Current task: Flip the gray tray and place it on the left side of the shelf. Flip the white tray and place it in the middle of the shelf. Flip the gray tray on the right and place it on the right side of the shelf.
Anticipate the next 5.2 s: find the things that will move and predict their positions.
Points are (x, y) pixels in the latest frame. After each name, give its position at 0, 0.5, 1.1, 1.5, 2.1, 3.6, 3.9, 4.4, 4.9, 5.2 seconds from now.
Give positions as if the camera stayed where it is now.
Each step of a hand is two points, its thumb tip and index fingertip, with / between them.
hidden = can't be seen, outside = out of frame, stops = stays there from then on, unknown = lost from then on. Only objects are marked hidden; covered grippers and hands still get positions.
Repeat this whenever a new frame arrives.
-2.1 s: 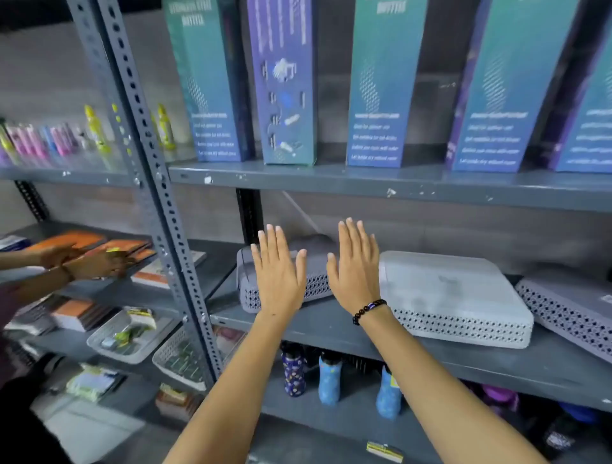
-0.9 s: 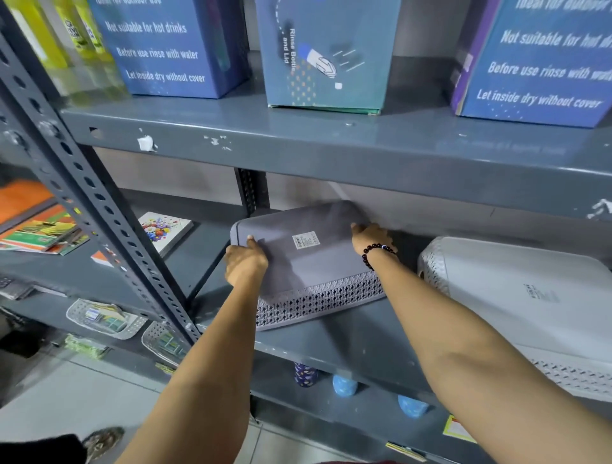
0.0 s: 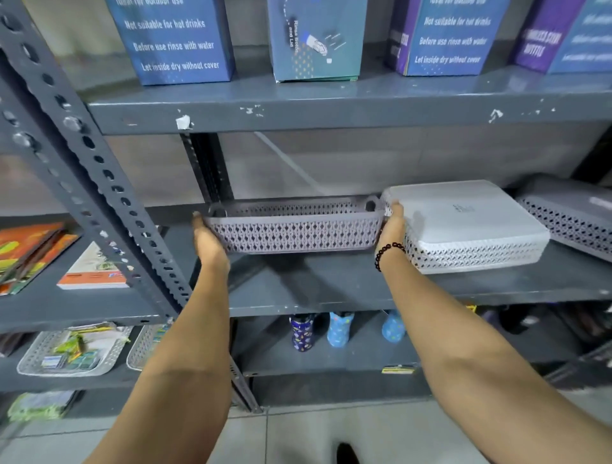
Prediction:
gray perforated plastic tray: (296, 226) (295, 247) stops
white perforated plastic tray: (464, 224) (464, 224) (464, 224) (464, 224) (459, 226) (448, 232) (451, 236) (455, 238) stops
gray perforated plastic tray: (576, 212) (576, 212) (576, 212) (576, 212) (576, 212) (576, 212) (576, 212) (576, 212) (576, 212) outside
left hand: (195, 212)/(217, 220) (214, 267)/(214, 264) (273, 237)/(254, 220) (403, 207)/(387, 194) (409, 199)/(386, 214) (413, 256)/(400, 248) (420, 263)/(407, 260) (423, 266)/(411, 265) (522, 207)/(501, 197) (580, 181)/(551, 180)
right hand: (386, 197)/(380, 209) (375, 245)/(374, 249) (387, 221)/(392, 205) (464, 211)/(464, 194) (516, 196)/(517, 209) (522, 236)/(518, 223) (523, 238)/(520, 224) (525, 242)/(526, 224) outside outside

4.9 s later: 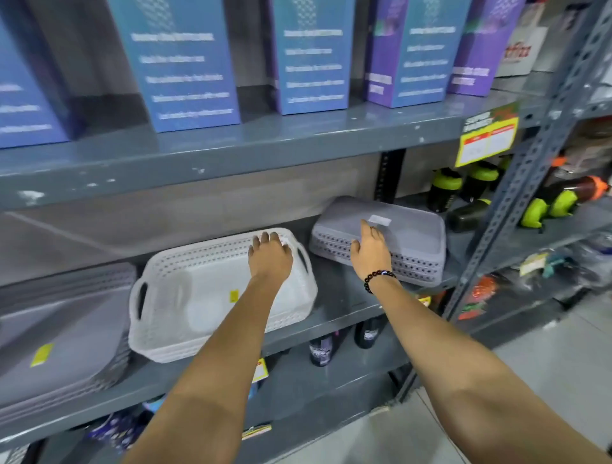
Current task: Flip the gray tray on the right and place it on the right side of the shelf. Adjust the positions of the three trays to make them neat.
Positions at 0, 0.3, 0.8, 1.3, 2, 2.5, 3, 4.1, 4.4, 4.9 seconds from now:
gray perforated plastic tray: (381, 237) (379, 237) (373, 236) (369, 220) (368, 250) (364, 252) (374, 249) stops
left hand: (283, 245)/(271, 236) (339, 207)/(324, 208) (334, 198)/(315, 212) (302, 199)/(312, 220) (306, 251)/(298, 246) (295, 237)/(280, 239) (142, 272)/(121, 278) (127, 297)/(132, 281) (131, 298)/(131, 286) (135, 287)/(134, 287)
right hand: (357, 238)/(366, 219) (416, 223)/(436, 215) (426, 198)/(436, 213) (462, 187)/(442, 210) (448, 244)/(445, 244) (417, 233)/(420, 219) (293, 245)/(308, 235) (308, 257)/(300, 239) stops

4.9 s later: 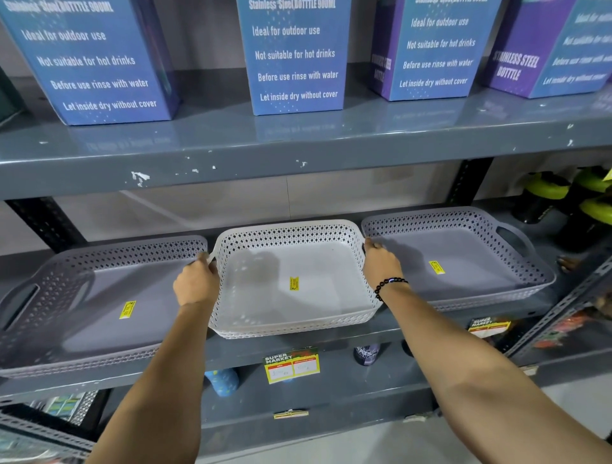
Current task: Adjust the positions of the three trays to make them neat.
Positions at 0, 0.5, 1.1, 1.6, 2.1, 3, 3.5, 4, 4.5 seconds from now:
left hand: (208, 263)/(207, 263) (209, 270)/(206, 258) (212, 282)/(202, 256) stops
right hand: (379, 259)/(371, 237) (379, 257)/(369, 235) (368, 271)/(375, 239) (372, 264)/(367, 242) (372, 264)/(366, 241) (373, 267)/(368, 247) (375, 267)/(370, 247) (374, 267)/(369, 247) (370, 267)/(369, 243)

